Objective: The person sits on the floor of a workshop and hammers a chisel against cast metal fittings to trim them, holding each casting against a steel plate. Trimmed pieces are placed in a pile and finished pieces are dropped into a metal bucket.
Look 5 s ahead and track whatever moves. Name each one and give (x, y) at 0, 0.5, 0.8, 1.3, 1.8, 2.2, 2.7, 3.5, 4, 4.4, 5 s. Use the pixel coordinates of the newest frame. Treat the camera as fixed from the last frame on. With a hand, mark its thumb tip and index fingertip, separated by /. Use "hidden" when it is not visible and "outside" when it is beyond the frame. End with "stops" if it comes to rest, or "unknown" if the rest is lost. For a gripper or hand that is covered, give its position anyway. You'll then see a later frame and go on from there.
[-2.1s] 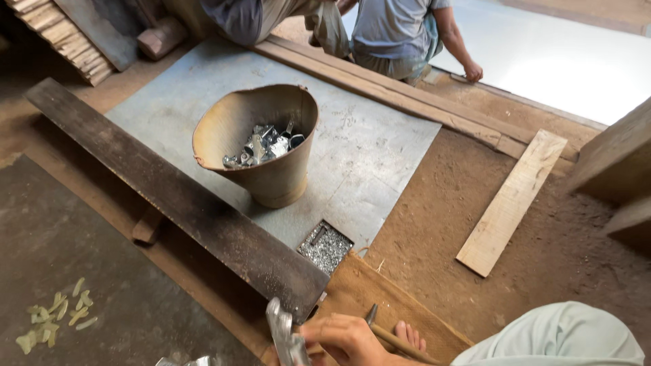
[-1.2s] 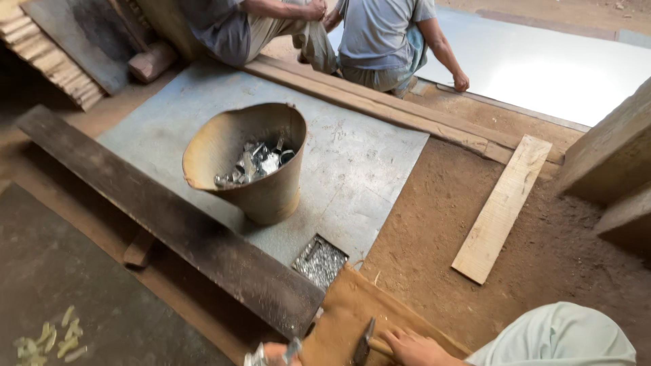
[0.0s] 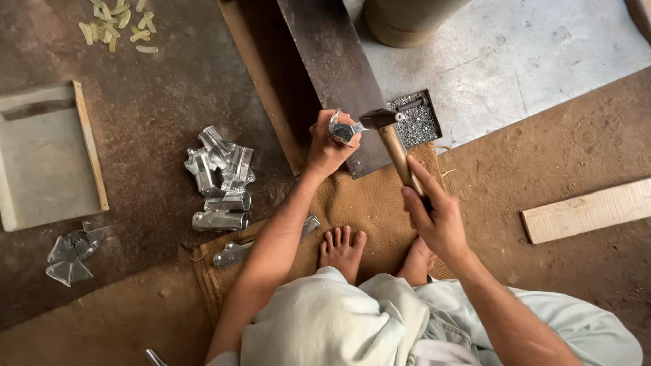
wooden-handled hammer: (397, 153) (396, 147) (418, 167) (406, 190) (391, 192) (402, 191) (389, 179) (402, 187) (419, 234) stops
shiny metal tube fitting: (344, 129) (348, 132) (331, 150) (341, 166) (338, 166) (342, 168) (343, 166) (343, 169) (294, 168) (352, 209) (370, 216)
left hand: (361, 136)/(350, 124) (365, 134)/(353, 126) (344, 154)/(336, 146) (352, 174)/(345, 168) (352, 174)/(347, 166) (355, 172)/(345, 169) (350, 175)/(344, 168) (352, 172)/(347, 167) (307, 179)/(310, 178) (340, 224)/(353, 237) (366, 228)/(378, 235)
right hand: (403, 193)/(409, 158) (401, 187)/(404, 154) (420, 207)/(431, 172) (416, 229)/(419, 198) (402, 226)/(404, 195) (413, 226)/(414, 194) (410, 218)/(408, 190) (411, 215)/(423, 214) (385, 203)/(394, 166) (373, 221)/(363, 188) (391, 234)/(372, 205)

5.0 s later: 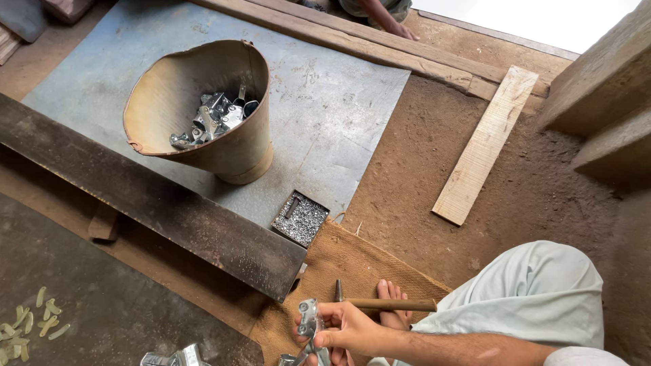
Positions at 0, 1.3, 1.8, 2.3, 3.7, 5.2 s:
wooden-handled hammer: (376, 304) (376, 304) (376, 304) (376, 304) (345, 300) (333, 272)
shiny metal tube fitting: (310, 327) (269, 324) hidden hidden (235, 271) (254, 280)
left hand: (324, 335)/(341, 331) (267, 304)/(280, 297) unknown
right hand: (318, 340)/(297, 322) (308, 222)/(300, 222) (314, 204)/(313, 205) (276, 282)/(278, 281) (378, 329)/(381, 312) (355, 301)/(366, 301)

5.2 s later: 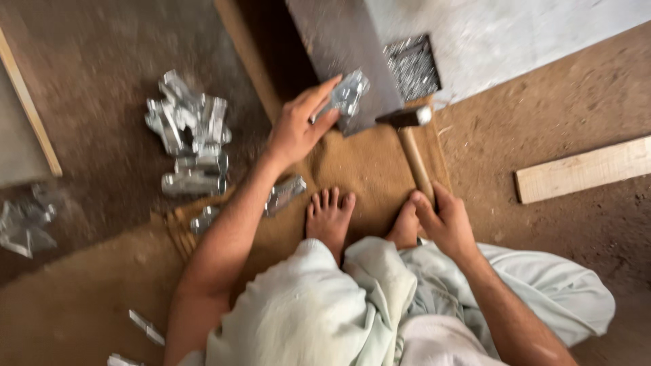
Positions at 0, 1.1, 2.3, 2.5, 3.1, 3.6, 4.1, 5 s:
wooden-handled hammer: (413, 155) (427, 156) (406, 206) (406, 206) (405, 203) (413, 145) (445, 133) (406, 199)
shiny metal tube fitting: (344, 98) (352, 104) (333, 101) (335, 101) (346, 107) (347, 112) (350, 115) (335, 131)
left hand: (340, 111)/(339, 75) (353, 123)/(351, 85) (327, 129)/(319, 93) (328, 125)/(322, 87) (339, 125)/(336, 92) (344, 130)/(342, 93) (349, 130)/(345, 96) (323, 137)/(315, 113)
right hand: (413, 195)/(418, 201) (419, 178)/(436, 181) (370, 114)/(378, 111) (358, 103)/(371, 100) (406, 219)/(422, 209) (420, 180)/(423, 194) (432, 163)/(446, 166) (392, 193)/(391, 187)

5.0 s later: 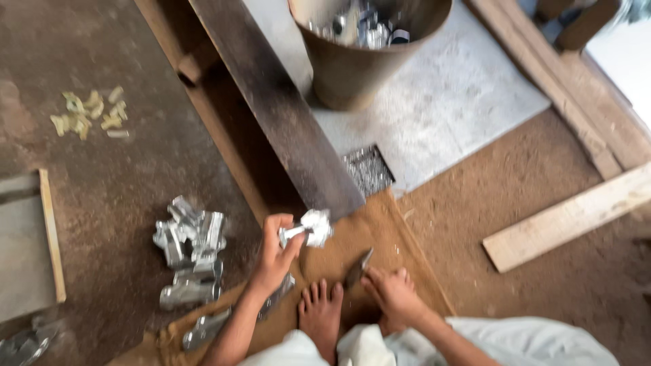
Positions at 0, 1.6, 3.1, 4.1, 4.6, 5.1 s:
wooden-handled hammer: (378, 281) (394, 284) (349, 231) (391, 282) stops
shiny metal tube fitting: (309, 230) (234, 231) (309, 193) (277, 224) (282, 241) (292, 218)
left hand: (300, 236)/(291, 218) (201, 216)/(223, 219) (304, 180)/(300, 183) (273, 204)/(274, 206) (276, 214)/(283, 218) (278, 193)/(293, 192)
right hand: (371, 279)/(370, 274) (611, 163)/(562, 168) (367, 257)/(378, 266) (389, 283)/(390, 274) (341, 244)/(340, 237) (346, 209)/(336, 213)

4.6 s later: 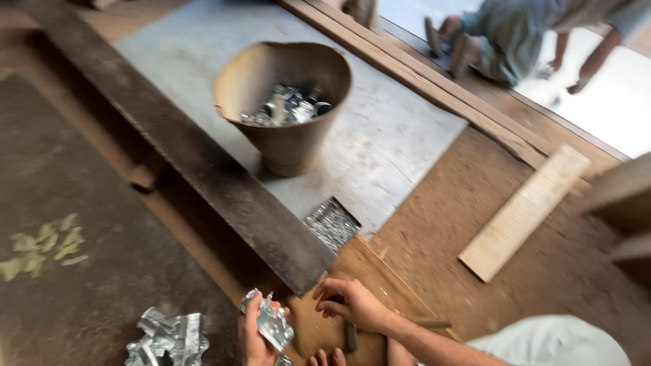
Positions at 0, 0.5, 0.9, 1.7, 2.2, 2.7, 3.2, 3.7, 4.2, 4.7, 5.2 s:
wooden-handled hammer: (392, 327) (392, 327) (381, 319) (318, 285) (336, 282) (319, 280) (367, 305) (406, 300) stops
shiny metal tube fitting: (269, 321) (274, 293) (289, 273) (295, 273) (297, 275) (295, 271) (287, 261) (307, 85) stops
shiny metal tube fitting: (188, 339) (188, 339) (188, 339) (188, 339) (188, 339) (188, 339) (188, 339) hidden hidden hidden (265, 349)
left hand: (254, 296)/(263, 297) (250, 275)/(266, 269) (263, 258)/(267, 262) (279, 261)/(274, 270) (278, 257)/(274, 268) (276, 259)/(273, 270) (266, 242)/(265, 251) (341, 328)/(322, 310) (339, 347)/(328, 332) (337, 354)/(335, 340) (333, 353)/(329, 340)
right hand: (323, 307)/(320, 300) (320, 270)/(312, 276) (416, 325)/(415, 312) (357, 307)/(372, 305) (363, 301)/(375, 294) (345, 297)/(357, 296) (380, 322)/(390, 328) (362, 353)/(368, 346) (316, 312)/(316, 306) (297, 306)/(297, 299) (299, 309)/(301, 295)

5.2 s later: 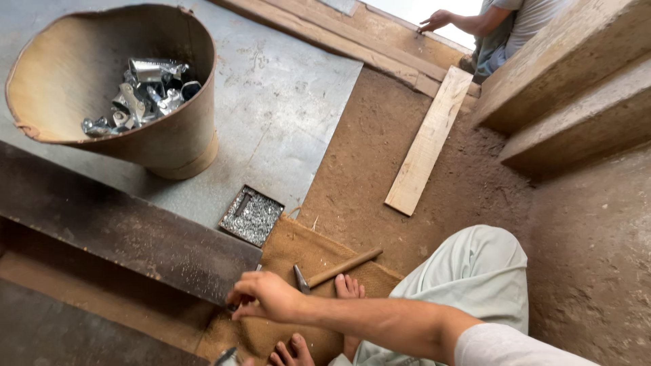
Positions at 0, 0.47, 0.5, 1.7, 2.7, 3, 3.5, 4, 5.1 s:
wooden-handled hammer: (334, 271) (334, 271) (334, 271) (328, 273) (285, 291) (293, 287) (389, 310) (286, 278) (331, 280)
shiny metal tube fitting: (228, 358) (273, 354) (273, 350) (248, 331) (245, 304) (246, 301) (250, 299) (245, 300) (265, 334)
left hand: (294, 334)/(285, 326) (287, 344)/(262, 338) (287, 343)/(262, 338) (249, 325)/(234, 335) (249, 301)/(231, 307) (249, 300)/(233, 306) (254, 299)/(238, 308) (248, 301)/(230, 308) (314, 324)/(292, 319)
right hand: (236, 322)/(235, 306) (278, 345)/(273, 337) (280, 344)/(275, 337) (327, 284)/(326, 269) (302, 312)/(320, 305) (302, 309)/(314, 299) (332, 365)/(322, 336) (291, 298)/(301, 291) (225, 301)/(224, 291)

